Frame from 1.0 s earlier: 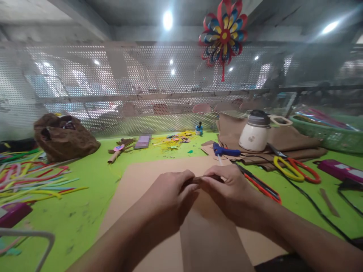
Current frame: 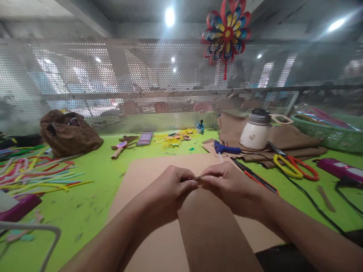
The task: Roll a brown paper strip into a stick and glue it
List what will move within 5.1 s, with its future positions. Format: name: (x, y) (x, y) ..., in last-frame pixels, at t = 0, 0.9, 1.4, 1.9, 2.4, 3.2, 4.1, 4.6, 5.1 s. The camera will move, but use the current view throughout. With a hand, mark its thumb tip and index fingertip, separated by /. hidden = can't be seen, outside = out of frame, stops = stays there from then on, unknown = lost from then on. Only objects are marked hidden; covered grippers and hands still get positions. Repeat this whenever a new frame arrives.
brown paper strip: (211, 227) (211, 223) (222, 224) (273, 211) (226, 218) (206, 237) stops
left hand: (197, 185)/(197, 190) (190, 178)/(185, 188) (201, 183)/(195, 195) (197, 182)/(200, 184) (193, 189)/(193, 189) (189, 190)/(190, 193) (194, 189)/(189, 195) (189, 189)/(189, 196) (186, 191)/(189, 198)
right hand: (201, 181)/(201, 186) (208, 169)/(221, 179) (216, 190)/(201, 178) (206, 172)/(201, 175) (199, 188)/(199, 194) (207, 189)/(207, 196) (206, 192)/(208, 198) (212, 191)/(212, 198) (214, 191)/(214, 199)

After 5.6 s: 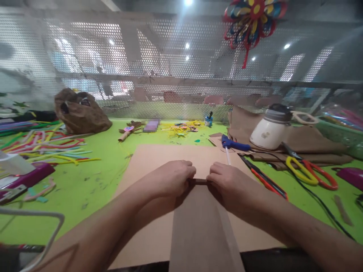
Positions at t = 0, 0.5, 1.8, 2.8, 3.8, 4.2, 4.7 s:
brown paper strip: (203, 227) (202, 221) (205, 211) (210, 215) (214, 217) (209, 214) (230, 228)
left hand: (187, 182)/(188, 186) (201, 173)/(189, 184) (201, 177)/(203, 180) (207, 177)/(204, 182) (197, 178)/(186, 187) (196, 166)/(191, 176) (211, 188)/(205, 197)
right hand: (212, 184)/(215, 191) (213, 186)/(210, 189) (212, 177)/(206, 182) (210, 177)/(206, 182) (214, 174)/(218, 184) (222, 162)/(218, 173) (230, 194)/(218, 194)

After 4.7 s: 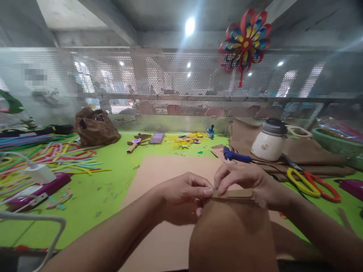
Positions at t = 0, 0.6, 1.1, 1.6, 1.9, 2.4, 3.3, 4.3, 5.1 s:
brown paper strip: (233, 230) (228, 228) (212, 234) (218, 237) (219, 240) (224, 243) (232, 245) (226, 239) (210, 222)
left hand: (215, 194)/(210, 204) (207, 184)/(206, 188) (200, 191)/(202, 194) (200, 190)/(201, 192) (199, 191)/(201, 193) (198, 189)/(201, 195) (201, 195)/(200, 199) (204, 191)/(202, 194) (201, 184)/(197, 192)
right hand: (231, 199)/(221, 199) (209, 189)/(209, 193) (210, 191)/(209, 195) (207, 191)/(208, 194) (207, 190)/(207, 195) (219, 194)/(217, 199) (224, 195)/(222, 198) (219, 190)/(223, 194) (211, 188)/(205, 180)

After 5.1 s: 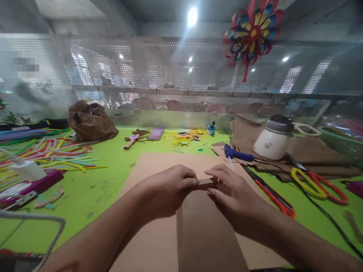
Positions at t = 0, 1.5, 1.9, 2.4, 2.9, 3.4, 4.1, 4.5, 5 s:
brown paper strip: (209, 227) (216, 226) (212, 225) (211, 227) (212, 225) (222, 236) (207, 245) (212, 245) (208, 245)
left hand: (200, 185)/(196, 193) (205, 184)/(204, 184) (196, 184)/(194, 192) (193, 180)/(189, 190) (196, 174)/(195, 181) (212, 196)/(212, 201) (207, 191)/(204, 196) (200, 192)/(200, 194) (199, 191)/(197, 195)
right hand: (211, 189)/(204, 180) (212, 185)/(208, 192) (212, 183)/(208, 189) (213, 178)/(217, 188) (225, 171)/(220, 176) (225, 201)/(213, 197) (212, 195)/(208, 200) (206, 192)/(204, 197) (208, 194)/(210, 202)

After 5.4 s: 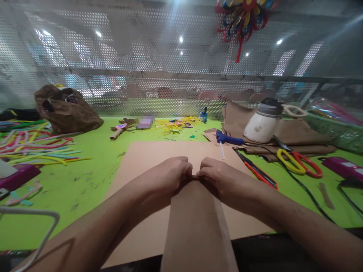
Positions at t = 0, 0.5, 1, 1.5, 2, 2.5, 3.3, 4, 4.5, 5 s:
brown paper strip: (197, 225) (201, 229) (200, 229) (191, 229) (202, 226) (207, 219) (209, 206) (220, 205) (220, 203) (234, 205)
left hand: (181, 180)/(187, 183) (181, 182)/(185, 183) (182, 182)/(183, 184) (175, 182)/(181, 182) (190, 166)/(182, 178) (198, 172)/(190, 182) (202, 169)/(201, 172) (205, 167)/(204, 171) (199, 166)/(190, 177) (204, 170)/(198, 178)
right hand: (204, 182)/(201, 186) (211, 181)/(207, 188) (211, 182)/(211, 191) (215, 182)/(205, 186) (203, 176)/(204, 184) (206, 175)/(198, 176) (207, 162)/(207, 166) (211, 160)/(211, 163) (214, 154)/(213, 158) (216, 153)/(215, 157)

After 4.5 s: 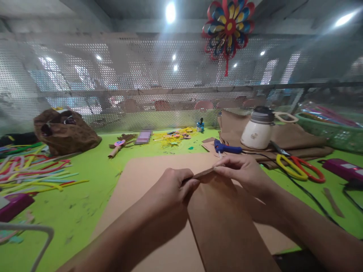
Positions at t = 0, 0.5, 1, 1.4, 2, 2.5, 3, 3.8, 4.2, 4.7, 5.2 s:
brown paper strip: (226, 223) (241, 224) (233, 227) (229, 229) (215, 235) (194, 234) (210, 252) (210, 248) (213, 253) stops
left hand: (200, 182)/(192, 195) (206, 186)/(201, 195) (203, 185)/(203, 190) (201, 183)/(194, 194) (196, 191)/(191, 201) (200, 186)/(200, 191) (197, 190)/(194, 195) (189, 191)/(190, 193) (187, 193)/(188, 195) (181, 196)/(189, 195) (183, 197)/(189, 198)
right hand: (214, 169)/(214, 172) (216, 167)/(216, 171) (214, 173)/(211, 179) (215, 171)/(215, 182) (222, 192)/(206, 174) (213, 196)/(206, 199) (200, 192)/(202, 195) (196, 191)/(201, 194) (207, 191)/(206, 196) (216, 190)/(213, 197) (216, 194)/(214, 199)

